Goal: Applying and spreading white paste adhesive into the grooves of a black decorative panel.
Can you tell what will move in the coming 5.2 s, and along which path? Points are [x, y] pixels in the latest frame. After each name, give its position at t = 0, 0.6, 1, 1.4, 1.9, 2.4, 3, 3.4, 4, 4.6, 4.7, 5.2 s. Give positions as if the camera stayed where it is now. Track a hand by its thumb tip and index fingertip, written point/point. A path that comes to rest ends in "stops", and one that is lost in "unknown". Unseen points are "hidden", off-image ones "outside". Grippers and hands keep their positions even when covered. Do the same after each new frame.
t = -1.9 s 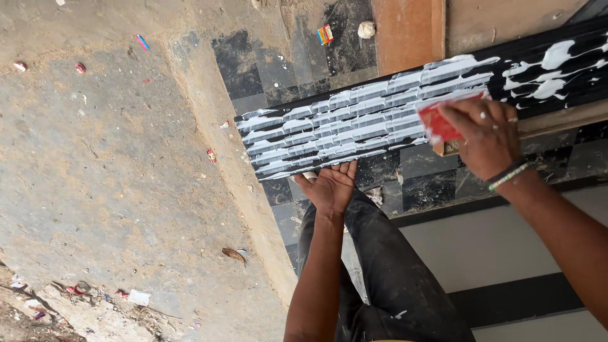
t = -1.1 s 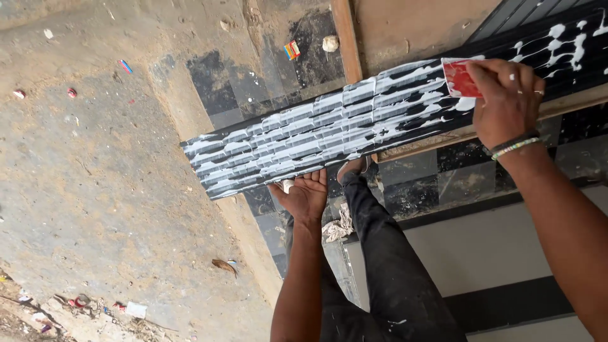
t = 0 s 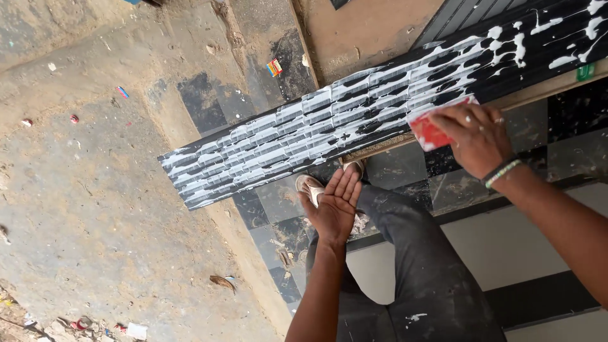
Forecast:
red plastic spreader card: [439, 124] [500, 90] [538, 86] [562, 86] [601, 59] outside outside outside outside outside outside outside
left hand: [297, 192]/[343, 169] [376, 150]/[402, 136] [394, 147]/[397, 138] [417, 132]/[410, 134] [416, 128]/[410, 133] [398, 133]/[400, 122] [486, 110]/[477, 111] [481, 110]/[471, 112] [482, 108]/[472, 112] [477, 102]/[478, 104] [475, 103]/[476, 106] outside
right hand: [457, 123]/[437, 108] [513, 102]/[496, 80] [555, 82]/[540, 65] [583, 90]/[564, 70] outside/[604, 39] outside outside outside outside outside outside outside

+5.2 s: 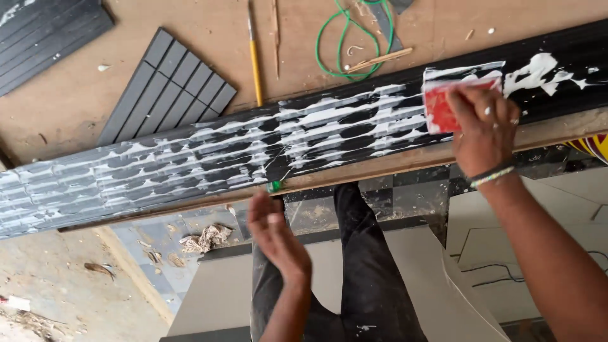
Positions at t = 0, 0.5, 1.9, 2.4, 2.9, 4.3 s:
red plastic spreader card: [454, 107] [441, 107] [593, 49] outside outside outside
left hand: [275, 208]/[259, 191] [376, 161]/[380, 154] [375, 163]/[376, 154] [458, 151]/[445, 138] [445, 152]/[443, 139] [536, 138]/[494, 135]
right hand: [462, 124]/[451, 96] [453, 125]/[442, 98] [602, 71]/[601, 48] outside outside outside

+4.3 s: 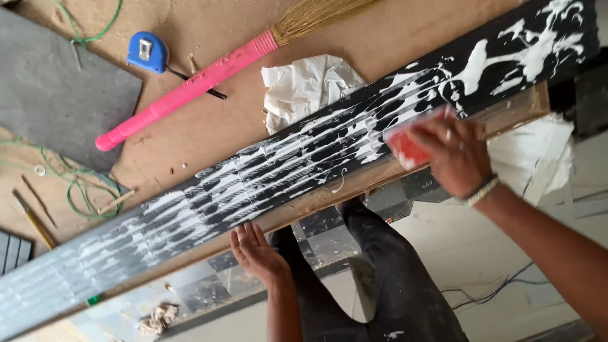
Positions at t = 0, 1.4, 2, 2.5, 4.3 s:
red plastic spreader card: [416, 141] [522, 102] [570, 49] [578, 55] [416, 99]
left hand: [241, 233]/[234, 228] [323, 189]/[326, 185] [325, 187]/[320, 186] [323, 187]/[319, 186] [289, 247]/[289, 235]
right hand: [430, 143]/[409, 129] [535, 108]/[516, 94] [582, 56]/[567, 38] [594, 64]/[574, 47] [420, 123]/[428, 90]

